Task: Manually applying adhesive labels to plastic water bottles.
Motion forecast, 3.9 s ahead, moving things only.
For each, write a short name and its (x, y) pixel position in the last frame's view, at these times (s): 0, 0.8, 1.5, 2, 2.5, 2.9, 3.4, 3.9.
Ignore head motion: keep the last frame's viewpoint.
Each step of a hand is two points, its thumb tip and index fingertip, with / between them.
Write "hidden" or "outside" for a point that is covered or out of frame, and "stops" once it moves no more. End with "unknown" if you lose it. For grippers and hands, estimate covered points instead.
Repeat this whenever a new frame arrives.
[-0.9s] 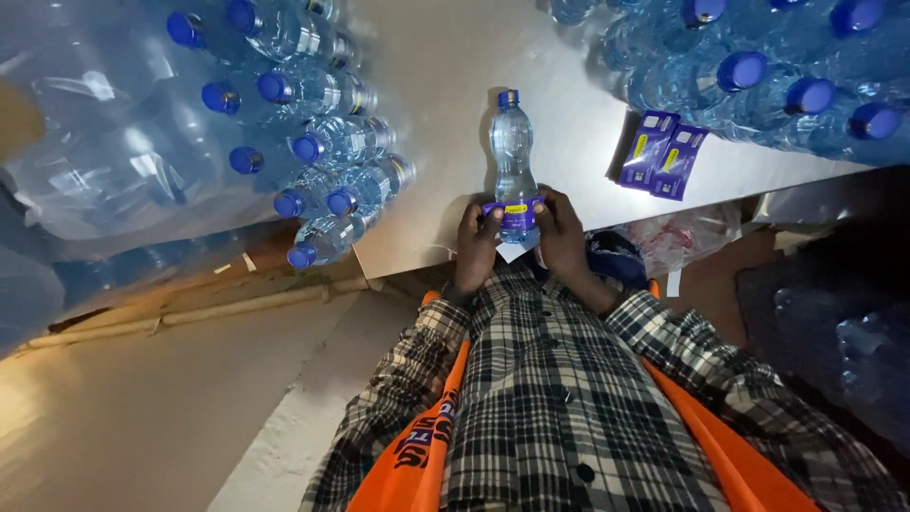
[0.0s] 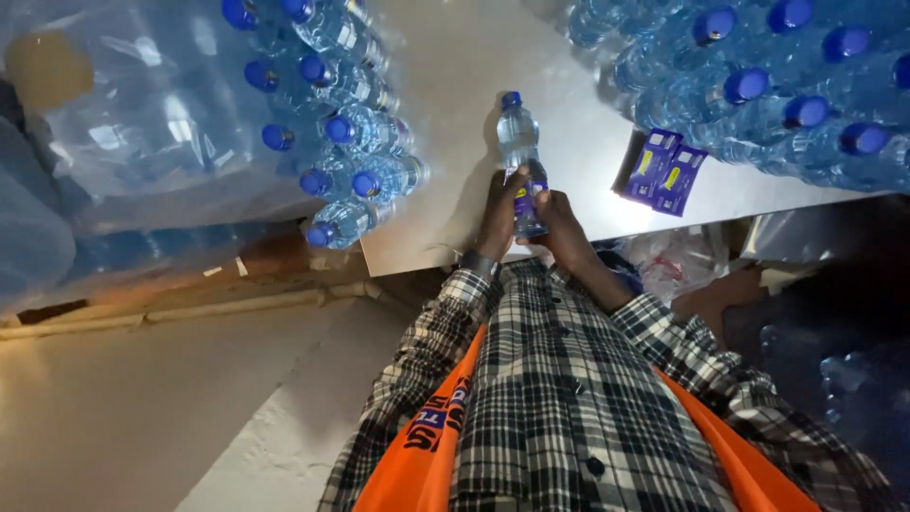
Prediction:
clear water bottle with blue cap: (522, 164) (483, 188) (386, 229) stops
purple adhesive label: hidden hidden hidden (682, 168) (675, 213) (642, 208) (613, 208) (617, 193)
white label backing paper: hidden hidden hidden hidden hidden (642, 208) (606, 209) (586, 189)
left hand: (532, 160)/(527, 163) (527, 185)/(485, 144) (418, 218)/(371, 222) (500, 246)/(483, 234) (599, 182)/(614, 170) (621, 188)/(630, 186) (595, 196)/(601, 204) (560, 188)/(568, 183)
right hand: (541, 183)/(536, 187) (485, 251)/(506, 195) (697, 198)/(702, 189) (671, 187)/(679, 188) (690, 205)/(688, 189) (673, 218)/(667, 194) (613, 230)/(638, 177) (647, 204)/(632, 198)

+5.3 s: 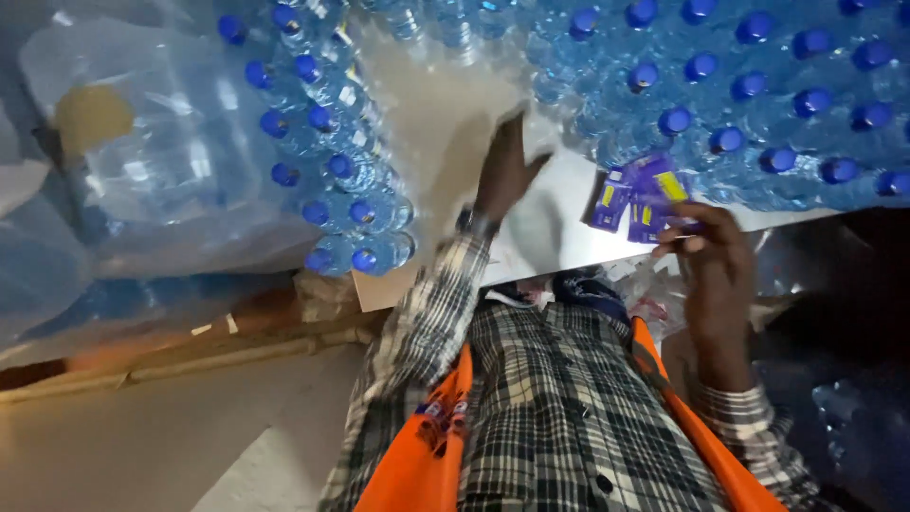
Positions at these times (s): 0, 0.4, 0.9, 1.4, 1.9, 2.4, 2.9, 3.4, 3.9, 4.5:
clear water bottle with blue cap: hidden (545, 114) (508, 202) (506, 209) (504, 210) (499, 225) (572, 183) (560, 195) (408, 318) (340, 300)
purple adhesive label: (661, 189) (615, 224) (522, 249) (520, 252) (519, 251) (509, 275) (525, 223) (517, 236) (442, 312) hidden
left hand: (553, 151)/(525, 104) (565, 130)/(537, 104) (524, 202)/(506, 207) (528, 205)/(509, 207) (524, 203)/(508, 204) (509, 224)/(505, 217) (580, 346)/(596, 308) (538, 242)/(497, 197) (454, 324)/(393, 303) (398, 303)/(367, 301)
right hand: (688, 240)/(672, 212) (632, 241)/(648, 213) (534, 241)/(538, 215) (535, 243)/(535, 219) (521, 238)/(532, 214) (531, 247)/(515, 238) (547, 175)/(558, 168) (512, 211)/(537, 192) (419, 341)/(399, 292) (641, 228)/(646, 217)

